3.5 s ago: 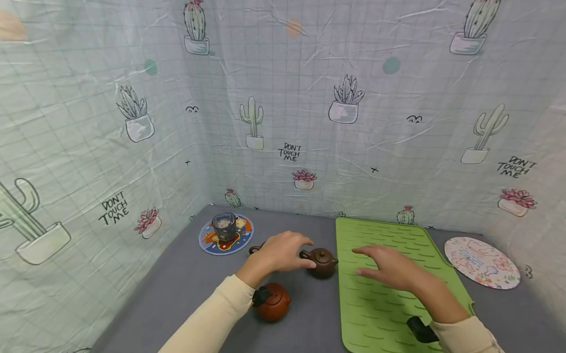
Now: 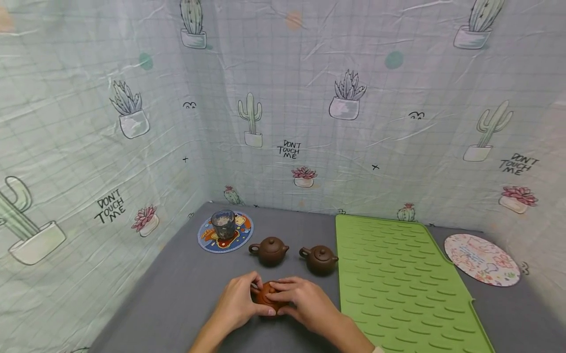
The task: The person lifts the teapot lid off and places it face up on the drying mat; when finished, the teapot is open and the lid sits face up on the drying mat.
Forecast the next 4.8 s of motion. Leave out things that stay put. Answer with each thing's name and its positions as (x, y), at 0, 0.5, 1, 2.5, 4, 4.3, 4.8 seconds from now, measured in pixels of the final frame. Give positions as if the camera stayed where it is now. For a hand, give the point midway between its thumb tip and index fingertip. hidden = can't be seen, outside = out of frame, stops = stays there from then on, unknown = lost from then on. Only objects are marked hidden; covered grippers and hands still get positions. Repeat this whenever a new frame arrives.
red clay teapot lid: (271, 290) (270, 290) (271, 291) (273, 287) (293, 271) (295, 271) (303, 271)
right hand: (270, 306) (269, 306) (271, 306) (272, 300) (291, 271) (294, 270) (305, 276)

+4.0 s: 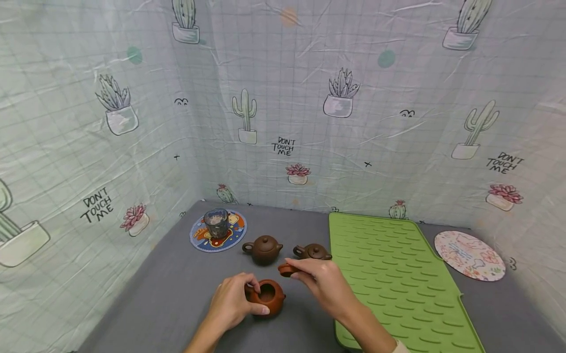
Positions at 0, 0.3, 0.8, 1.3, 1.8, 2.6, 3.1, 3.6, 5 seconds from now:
red clay teapot lid: (287, 270) (290, 269) (298, 269) (321, 259) (337, 264) (352, 285) (352, 298) stops
right hand: (286, 269) (289, 268) (300, 274) (320, 269) (336, 273) (353, 294) (352, 305) (350, 311) (349, 310)

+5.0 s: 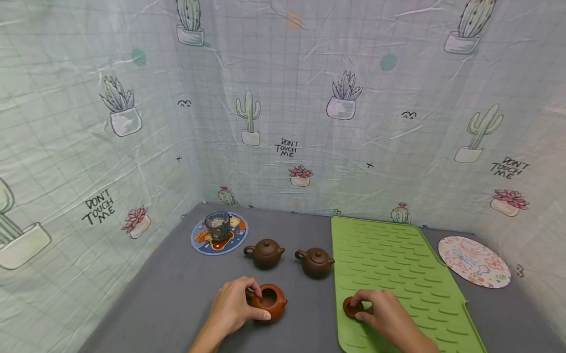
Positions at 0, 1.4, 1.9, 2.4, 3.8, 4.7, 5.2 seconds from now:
left hand: (263, 309) (263, 309) (264, 310) (265, 309) (309, 264) (311, 260) (314, 266)
right hand: (351, 316) (352, 315) (353, 315) (352, 313) (339, 268) (321, 263) (317, 267)

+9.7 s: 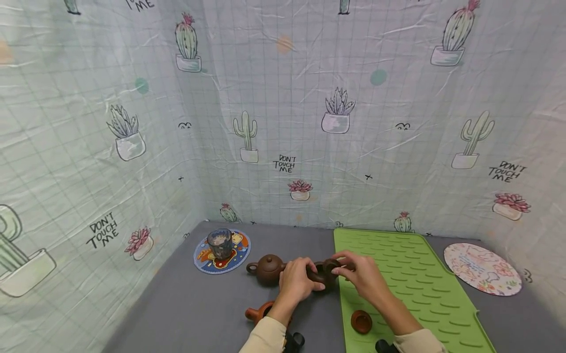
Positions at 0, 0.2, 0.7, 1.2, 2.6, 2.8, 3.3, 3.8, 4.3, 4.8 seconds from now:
dark brown teapot lid: (333, 266) (333, 266) (337, 261) (344, 260) (358, 279) (355, 286) stops
right hand: (330, 267) (332, 270) (334, 268) (342, 266) (358, 285) (355, 290) stops

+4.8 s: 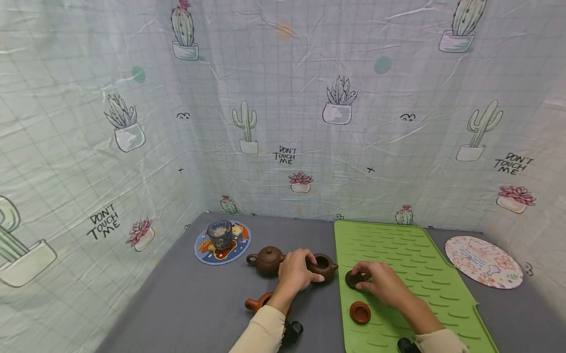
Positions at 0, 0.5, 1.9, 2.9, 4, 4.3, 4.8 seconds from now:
left hand: (318, 273) (318, 273) (319, 272) (300, 264) (263, 254) (262, 256) (262, 260)
right hand: (353, 284) (352, 284) (355, 282) (347, 267) (283, 253) (275, 257) (269, 261)

